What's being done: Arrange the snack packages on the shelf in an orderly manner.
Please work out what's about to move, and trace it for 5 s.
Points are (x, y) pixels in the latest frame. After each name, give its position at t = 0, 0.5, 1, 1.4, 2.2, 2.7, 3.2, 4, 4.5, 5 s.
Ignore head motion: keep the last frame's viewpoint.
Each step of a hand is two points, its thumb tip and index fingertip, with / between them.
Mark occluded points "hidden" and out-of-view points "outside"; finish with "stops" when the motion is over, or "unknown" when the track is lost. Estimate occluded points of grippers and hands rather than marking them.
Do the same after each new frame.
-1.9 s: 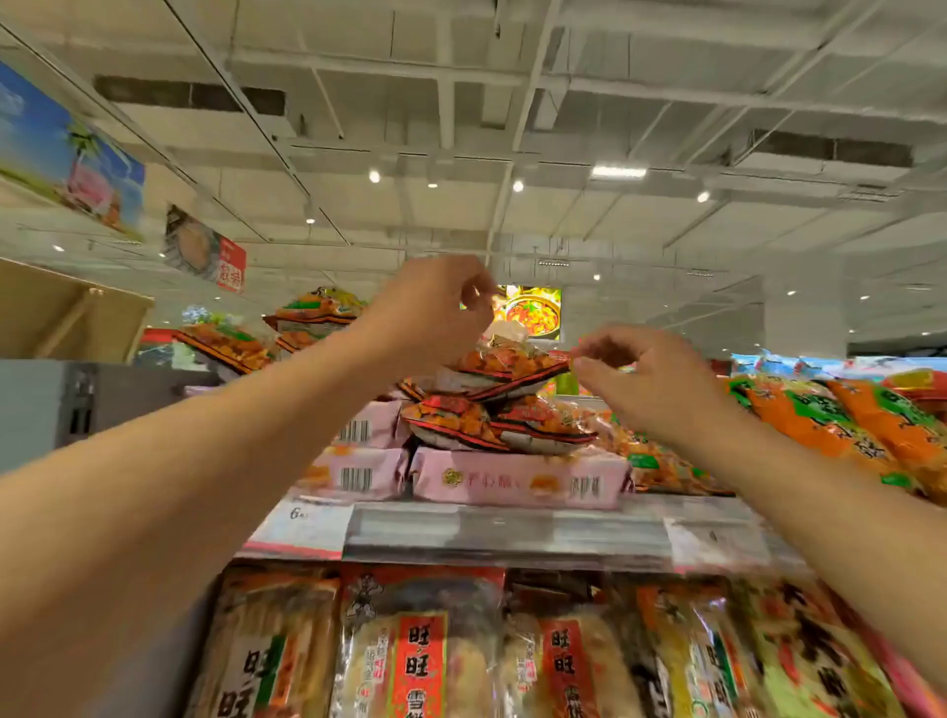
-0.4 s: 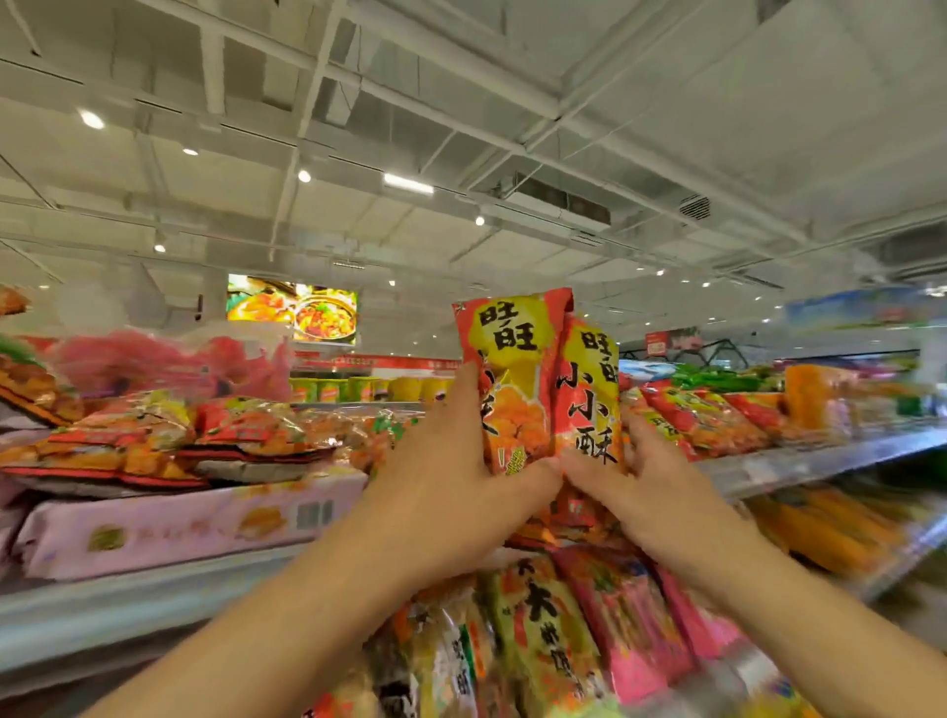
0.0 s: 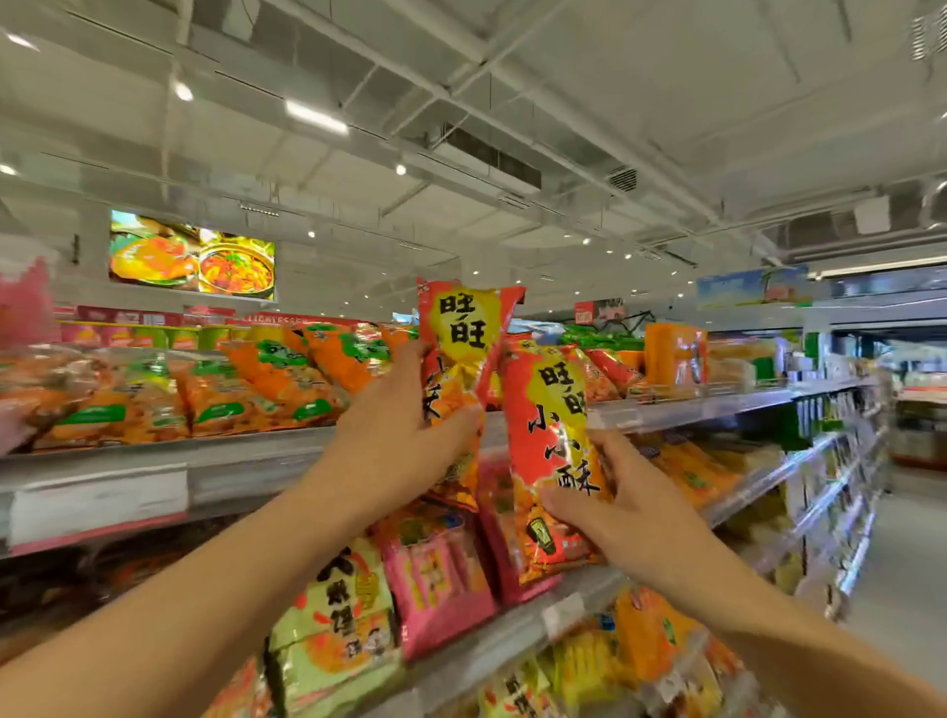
red and yellow snack bag: (460, 385) (572, 362) (587, 346) (576, 365) (569, 374) stops
red and yellow snack bag: (555, 456) (675, 418) (654, 345) (626, 344) (613, 369) stops
left hand: (478, 401)/(442, 335) (602, 367)/(563, 331) (606, 349)/(586, 334) (610, 365)/(581, 346) (618, 388)/(588, 352) (624, 380)/(581, 357) (473, 470)/(419, 438) (103, 486)/(46, 422) outside outside
right hand: (539, 487)/(553, 440) (674, 441)/(677, 416) (651, 357)/(658, 344) (626, 354)/(630, 351) (620, 373)/(617, 345) (628, 378)/(613, 356) (472, 430)/(445, 383) (85, 398)/(28, 332) outside outside

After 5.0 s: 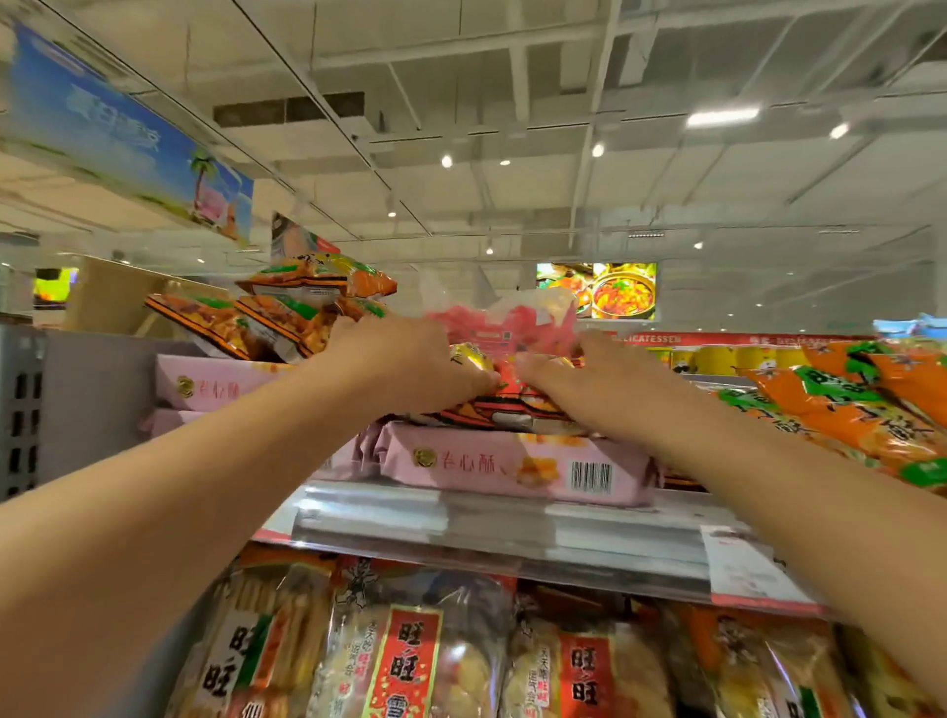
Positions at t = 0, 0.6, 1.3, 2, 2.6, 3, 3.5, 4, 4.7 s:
red and yellow snack bag: (462, 388) (506, 324) outside outside outside outside outside outside hidden
red and yellow snack bag: (536, 397) (607, 308) outside outside outside outside outside outside hidden
left hand: (500, 372)/(425, 376) (555, 370)/(512, 322) outside outside outside outside outside outside (601, 593)/(611, 486)
right hand: (513, 356)/(553, 351) (574, 350)/(643, 285) outside outside outside outside outside outside (766, 537)/(711, 405)

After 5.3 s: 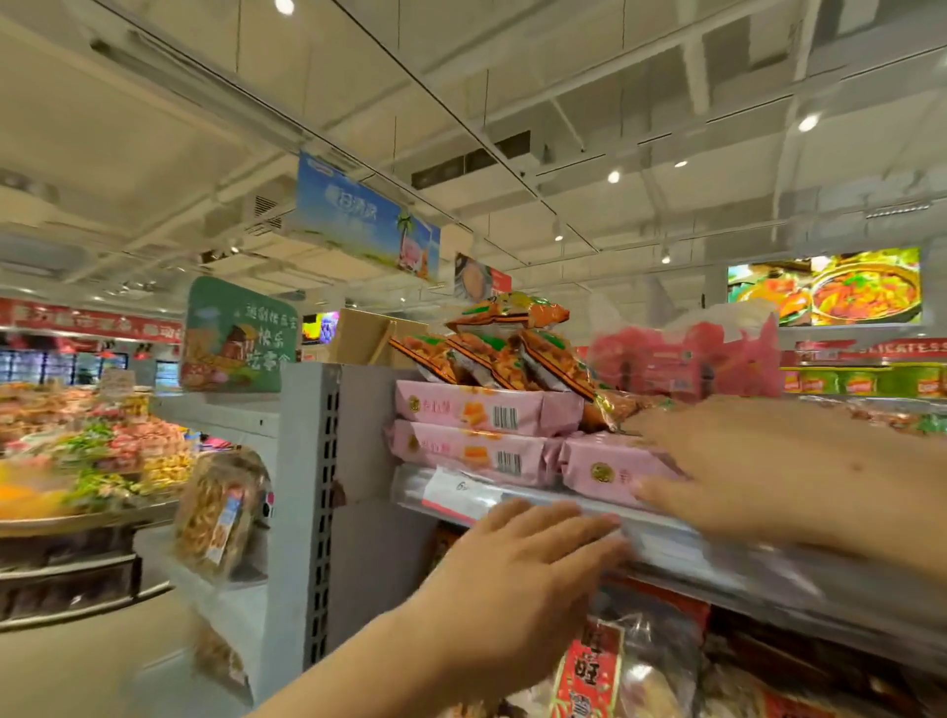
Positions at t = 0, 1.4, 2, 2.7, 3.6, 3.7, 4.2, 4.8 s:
orange and green snack bag: (511, 312) (560, 263) outside hidden outside outside outside outside
orange and green snack bag: (559, 366) (604, 306) outside hidden hidden hidden hidden hidden
left hand: (595, 591)/(628, 539) (531, 280)/(504, 236) (942, 317)/(874, 268) unknown
right hand: (616, 477)/(618, 443) (591, 305)/(615, 315) outside unknown

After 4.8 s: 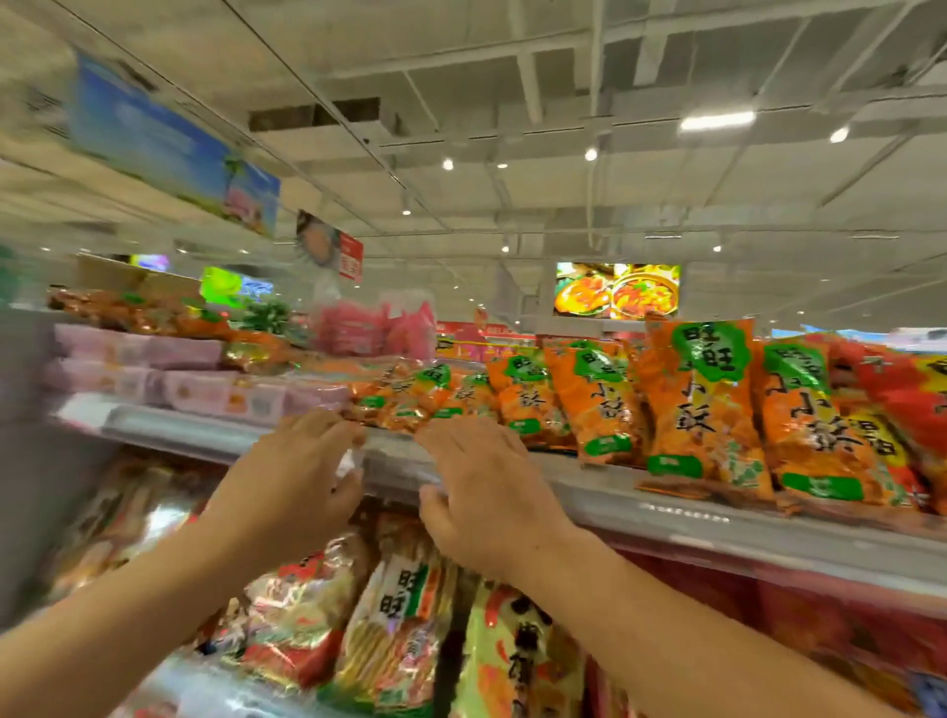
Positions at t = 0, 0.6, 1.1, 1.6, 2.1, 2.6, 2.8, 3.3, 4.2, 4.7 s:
orange and green snack bag: hidden (68, 309) (68, 309) (91, 314) (112, 318) (80, 254) (121, 288) (262, 308) (432, 333) (512, 384)
orange and green snack bag: (134, 315) (134, 315) (134, 315) (136, 315) (157, 321) (157, 259) (174, 284) (293, 301) (559, 333) (589, 390)
left hand: (358, 474)/(359, 443) (180, 477)/(206, 404) (93, 459)/(139, 402) (69, 293)/(91, 283) (124, 300)/(99, 305) (105, 270)/(91, 238) (145, 313)/(146, 298) (279, 365)/(311, 308) (454, 369)/(431, 318) (538, 407)/(511, 372)
right hand: (426, 484)/(419, 433) (335, 484)/(366, 442) (138, 377)/(166, 354) (130, 299)/(156, 316) (112, 284)/(153, 310) (118, 270)/(165, 268) (118, 289)/(189, 289) (210, 324)/(324, 296) (515, 373)/(577, 326) (555, 403)/(606, 361)

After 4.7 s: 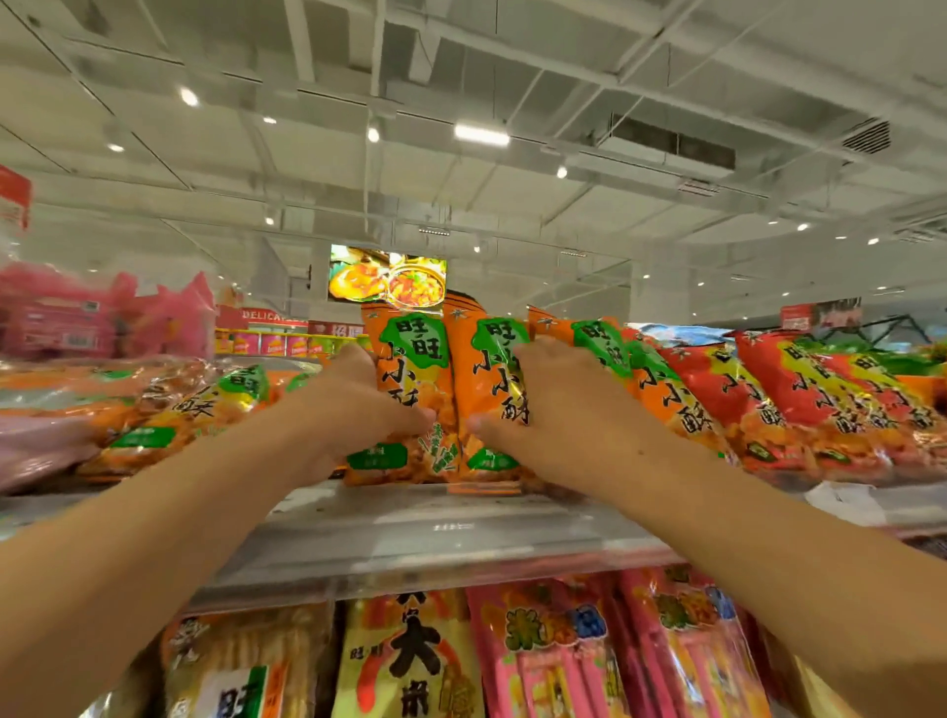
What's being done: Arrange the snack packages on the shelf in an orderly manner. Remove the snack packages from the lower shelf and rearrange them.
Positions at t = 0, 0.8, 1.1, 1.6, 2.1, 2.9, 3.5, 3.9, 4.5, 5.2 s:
orange and green snack bag: (589, 378) (599, 402) (592, 408) (597, 395) stops
orange and green snack bag: (407, 392) (454, 412) (414, 424) (359, 414) (438, 399) (424, 408) stops
orange and green snack bag: (490, 392) (514, 377) (507, 383) (478, 399) (512, 392) (514, 400) stops
pale yellow rice cracker pack: hidden (849, 651) (849, 651) (849, 651) (849, 651) (849, 651) (849, 651) (849, 651) (849, 651) (835, 621)
left hand: (438, 418)/(391, 375) (485, 409)/(427, 343) (553, 390)/(479, 316) (396, 397)/(367, 340) (471, 408)/(466, 359) (529, 482)/(522, 421) outside outside outside outside
right hand: (473, 414)/(511, 360) (591, 430)/(594, 348) (598, 427)/(595, 356) (485, 416)/(479, 379) (504, 439)/(491, 389) (576, 470)/(562, 402) outside outside outside (841, 665)/(849, 657)

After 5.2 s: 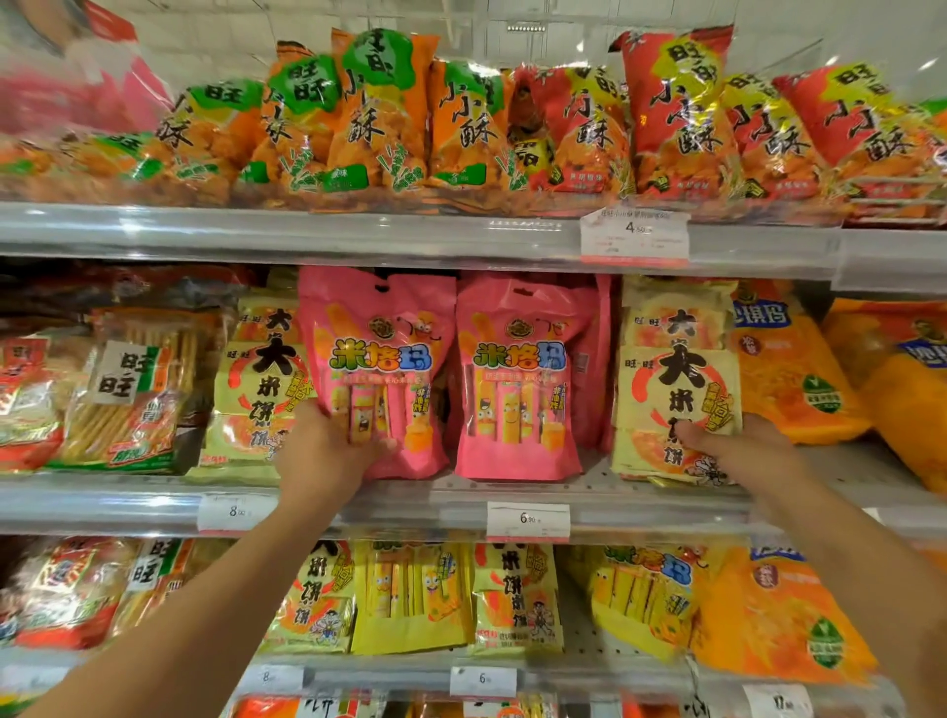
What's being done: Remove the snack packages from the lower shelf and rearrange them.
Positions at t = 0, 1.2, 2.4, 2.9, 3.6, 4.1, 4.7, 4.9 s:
pink bag of rice rolls: (377, 373) (100, 379) (160, 386) (405, 451) (710, 379) (662, 379) (680, 381) (680, 381)
pale yellow rice cracker pack: (678, 385) (363, 424) (368, 384) (380, 354) stops
left hand: (400, 441)/(335, 424) (69, 447)/(70, 409) (147, 452)/(121, 414) (365, 551)/(355, 472) (616, 274)/(625, 211) (607, 272)/(626, 207) (581, 306)/(619, 228) (487, 388)/(523, 309)
right hand: (673, 423)/(694, 422) (320, 469)/(364, 444) (305, 413)/(356, 386) (414, 532)/(480, 478) (715, 423)/(748, 394) (671, 432)/(696, 393) (526, 543)/(511, 498) (496, 565)/(477, 511)

